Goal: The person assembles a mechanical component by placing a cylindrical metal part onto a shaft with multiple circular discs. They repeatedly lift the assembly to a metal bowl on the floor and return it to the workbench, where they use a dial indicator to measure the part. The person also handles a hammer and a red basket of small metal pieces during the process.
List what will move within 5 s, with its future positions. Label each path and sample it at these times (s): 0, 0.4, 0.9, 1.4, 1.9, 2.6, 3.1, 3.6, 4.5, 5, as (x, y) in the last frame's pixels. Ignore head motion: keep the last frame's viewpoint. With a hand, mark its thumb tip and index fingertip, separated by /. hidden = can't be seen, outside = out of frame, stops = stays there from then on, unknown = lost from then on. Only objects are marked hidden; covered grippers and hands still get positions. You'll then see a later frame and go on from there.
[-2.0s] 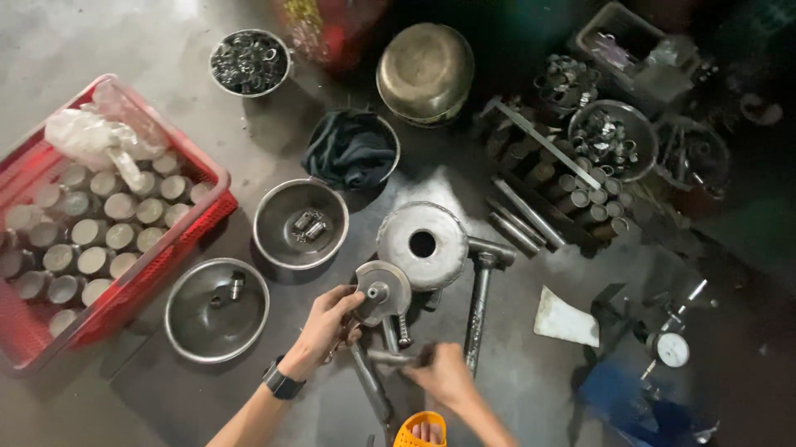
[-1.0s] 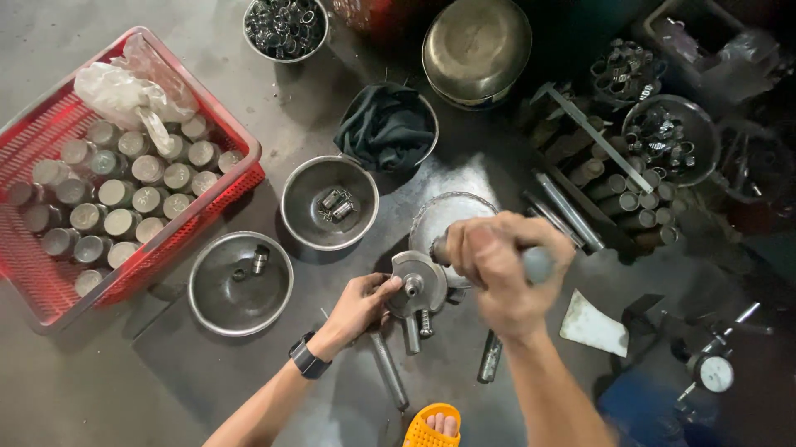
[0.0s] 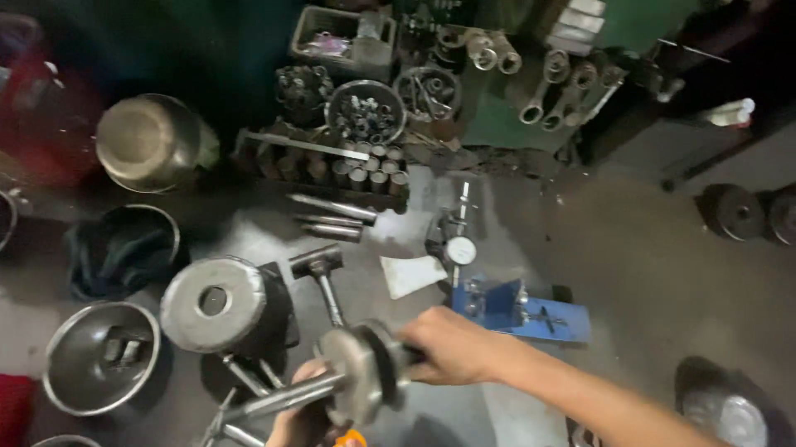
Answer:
steel crankshaft with connecting rod: (363, 371) (538, 323) (506, 308) (495, 305) stops
right hand: (408, 381)/(399, 346) (573, 347)/(559, 319) (548, 323)/(550, 308) (538, 315)/(537, 305) (539, 307)/(531, 320) (540, 308)/(532, 312) (535, 320)/(532, 310) (535, 312)/(537, 318) (535, 311)/(534, 316) (535, 320)/(532, 313)

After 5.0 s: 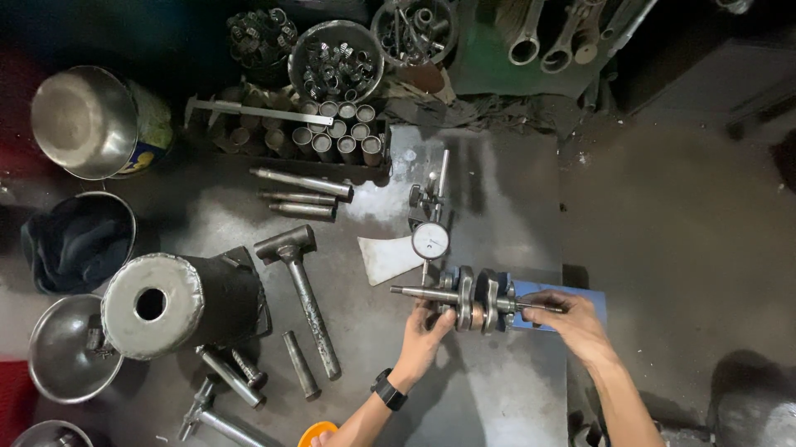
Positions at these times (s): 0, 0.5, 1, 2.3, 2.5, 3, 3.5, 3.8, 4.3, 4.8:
steel crankshaft with connecting rod: (478, 300) (479, 303) (479, 304) (479, 299) (479, 302) (477, 304) (499, 376) (547, 392) (753, 422) outside
left hand: (451, 315)/(447, 300) (451, 317)/(444, 298) (451, 315)/(447, 298) (450, 315)/(445, 297) (450, 316)/(445, 298) (441, 309)/(441, 302) (445, 320)/(465, 313) (507, 323)/(530, 332) outside outside
right hand: (527, 314)/(526, 304) (528, 307)/(526, 311) (526, 309)/(528, 314) (531, 307)/(534, 304) (530, 303)/(535, 304) (529, 306)/(529, 313) (566, 406)/(554, 412) (620, 358)/(528, 333) outside outside

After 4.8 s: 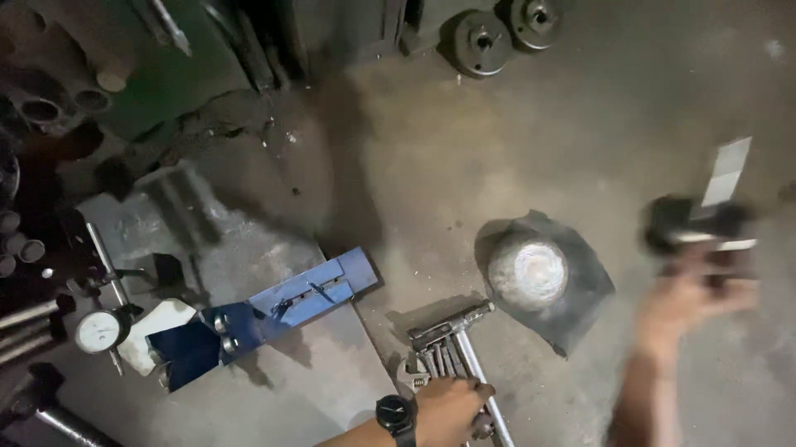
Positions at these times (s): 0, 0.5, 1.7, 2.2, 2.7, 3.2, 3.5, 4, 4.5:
steel crankshaft with connecting rod: (703, 231) (474, 310) (216, 340) (243, 329) (239, 330) (241, 329) (243, 332) (232, 333) (240, 331)
left hand: (479, 421)/(486, 395) (352, 400)/(355, 366) (174, 367)/(187, 364) (209, 367)/(209, 345) (199, 370)/(202, 343) (194, 371)/(204, 343) stops
right hand: (688, 261)/(688, 253) (470, 311)/(475, 281) (250, 330)/(246, 314) (292, 296)/(304, 299) (293, 309)/(300, 305) (293, 296)/(305, 296) (285, 302)/(300, 309) (282, 323)/(281, 297) (288, 302)/(304, 310)

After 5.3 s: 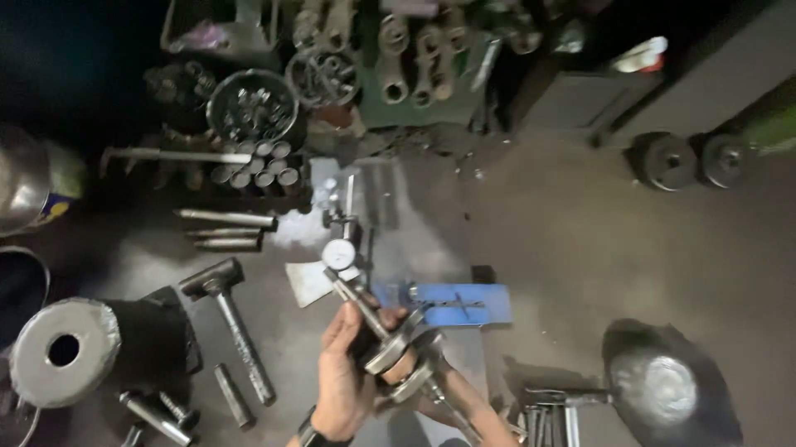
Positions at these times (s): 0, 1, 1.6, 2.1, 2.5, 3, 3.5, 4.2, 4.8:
steel crankshaft with connecting rod: (405, 360) (710, 401) (705, 384) (518, 374) (398, 314) (396, 307) stops
left hand: (349, 308)/(373, 306) outside/(637, 409) (569, 444)/(576, 428) (454, 348)/(464, 329) (353, 321)/(357, 318) (354, 315)/(358, 316) (356, 334)/(355, 327) (354, 347)/(360, 343) (367, 318)/(368, 307)
right hand: (449, 377)/(437, 355) (690, 412)/(736, 401) (679, 394)/(734, 383) (520, 423)/(555, 332) (442, 330)/(441, 309) (436, 313)/(436, 298) (488, 356)/(498, 341) (465, 414)/(471, 392) (449, 297)/(452, 297)

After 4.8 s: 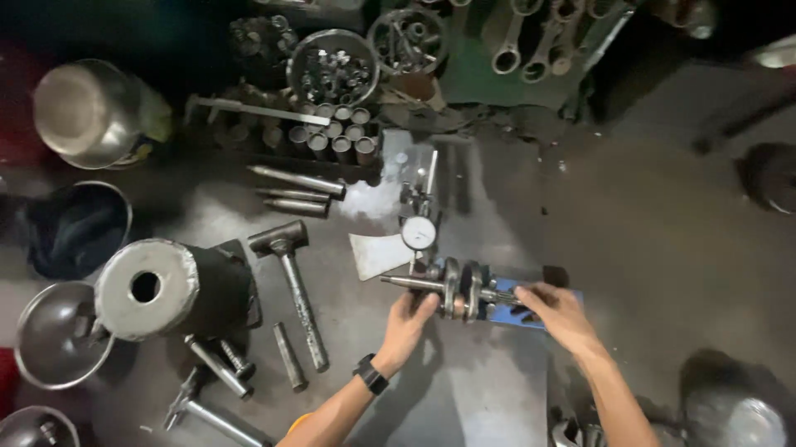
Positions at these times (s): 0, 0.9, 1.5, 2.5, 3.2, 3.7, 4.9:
steel crankshaft with connecting rod: (463, 291) (462, 291) (463, 295) (463, 298) (464, 294) (463, 296) (707, 410)
left hand: (431, 300)/(430, 288) (437, 301)/(436, 290) (437, 301)/(435, 288) (436, 301)/(434, 287) (438, 302)/(435, 290) (426, 295)/(429, 292) (790, 398)/(741, 372)
right hand: (522, 291)/(521, 291) (513, 301)/(509, 303) (514, 297)/(519, 303) (513, 298)/(512, 308) (511, 309)/(513, 301) (510, 295)/(512, 312) (767, 426)/(728, 400)

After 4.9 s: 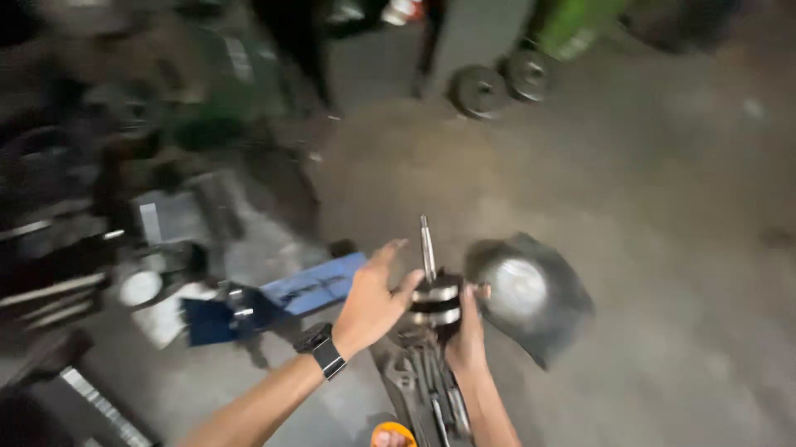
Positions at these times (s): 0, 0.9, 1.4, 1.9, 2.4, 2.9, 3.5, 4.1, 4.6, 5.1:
steel crankshaft with connecting rod: (437, 302) (524, 282) (259, 326) (229, 319) (231, 317) (256, 315) (254, 317) (247, 316) (247, 316) (253, 320)
left hand: (416, 273)/(404, 269) (384, 359)/(383, 347) (177, 350)/(188, 326) (197, 344)/(205, 343) (198, 340)/(206, 338) (223, 343)/(224, 330) (217, 343)/(223, 329) (216, 342)/(225, 329) (209, 342)/(217, 326) (209, 343)/(222, 328)
right hand: (467, 292)/(448, 286) (507, 287)/(527, 277) (300, 361)/(296, 279) (261, 307)/(258, 293) (264, 306)/(262, 291) (300, 290)/(311, 291) (301, 300)/(310, 303) (290, 301)/(294, 293) (295, 303)/(303, 301) (301, 290)/(316, 308)

